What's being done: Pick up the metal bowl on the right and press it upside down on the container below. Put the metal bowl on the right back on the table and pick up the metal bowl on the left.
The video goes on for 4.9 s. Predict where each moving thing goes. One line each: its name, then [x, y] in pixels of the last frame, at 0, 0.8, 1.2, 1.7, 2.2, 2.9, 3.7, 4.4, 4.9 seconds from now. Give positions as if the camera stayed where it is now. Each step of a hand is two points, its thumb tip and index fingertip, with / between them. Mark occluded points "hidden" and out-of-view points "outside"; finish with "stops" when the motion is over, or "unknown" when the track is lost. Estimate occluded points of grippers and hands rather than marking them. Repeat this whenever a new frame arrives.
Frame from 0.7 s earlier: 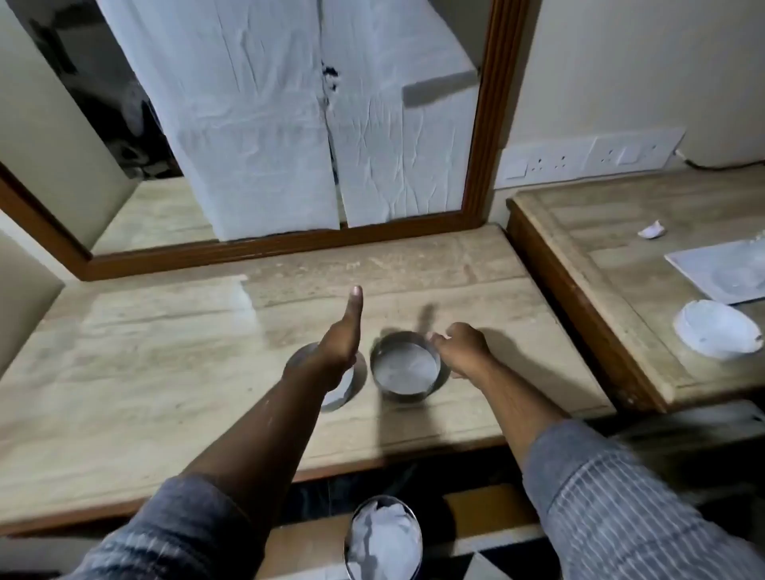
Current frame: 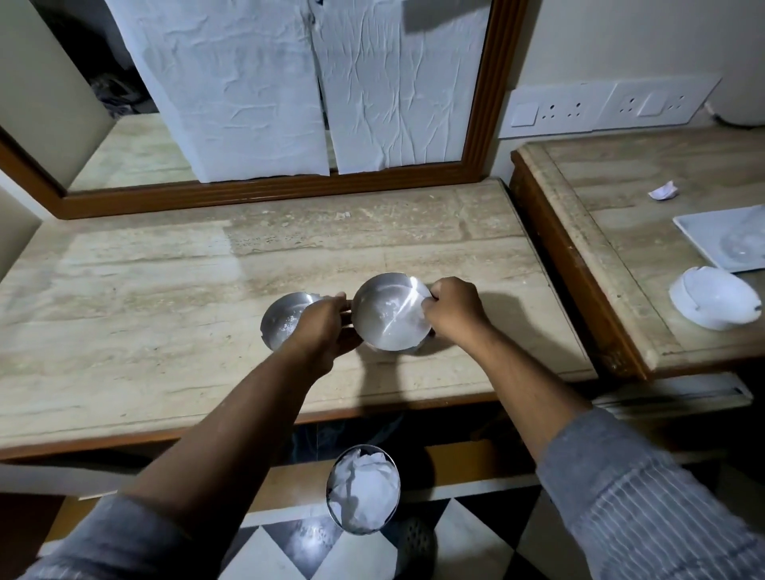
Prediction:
round steel bowl: [392, 312] [330, 461] [365, 479] [367, 486] [373, 485] [367, 497] [381, 360] [402, 319] [416, 309]
round steel bowl: [290, 322] [290, 322] [290, 322] [290, 322] [290, 322] [290, 322] [290, 322] [290, 322] [312, 321]
left hand: [345, 297]/[364, 310] [291, 443]/[347, 455] [367, 501]/[353, 446] [370, 509]/[351, 453] [377, 503]/[357, 452] [330, 487]/[336, 493] [324, 380]/[335, 375] [377, 322]/[381, 327] [276, 305]/[282, 312]
right hand: [435, 302]/[433, 314] [363, 458]/[368, 472] [368, 460]/[377, 423] [350, 518]/[362, 457] [354, 526]/[367, 464] [382, 491]/[379, 493] [428, 373]/[434, 390] [439, 312]/[435, 315] [363, 289]/[365, 293]

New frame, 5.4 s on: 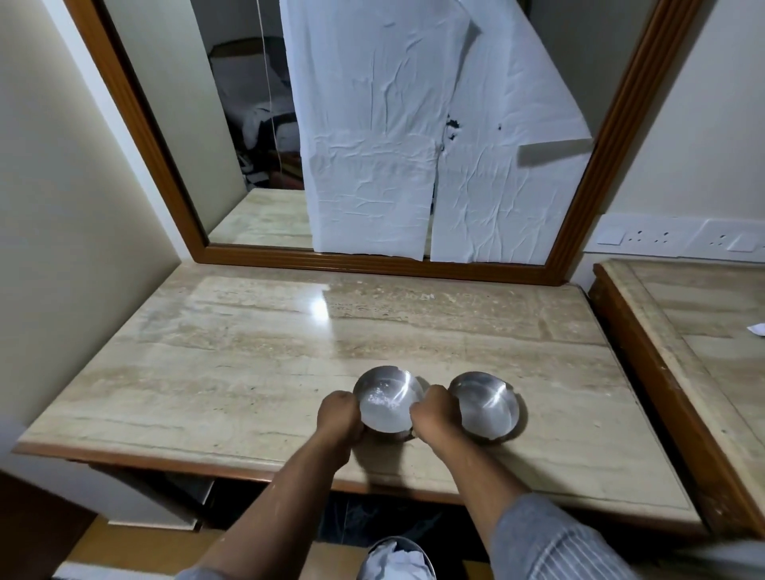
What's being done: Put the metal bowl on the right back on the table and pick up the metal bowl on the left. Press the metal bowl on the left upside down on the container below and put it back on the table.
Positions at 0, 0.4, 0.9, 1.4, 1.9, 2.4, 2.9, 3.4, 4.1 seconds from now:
round steel bowl: [388, 401] [394, 380] [362, 494] outside outside outside outside outside [384, 476]
left hand: [359, 413]/[359, 412] [351, 386]/[354, 385] [310, 486]/[393, 516] outside/[400, 553] outside/[397, 547] outside/[394, 561] outside/[408, 566] outside [334, 501]/[345, 480]
right hand: [423, 406]/[418, 391] [428, 395]/[429, 395] [387, 542]/[396, 555] outside outside/[425, 543] outside outside outside [419, 497]/[418, 504]

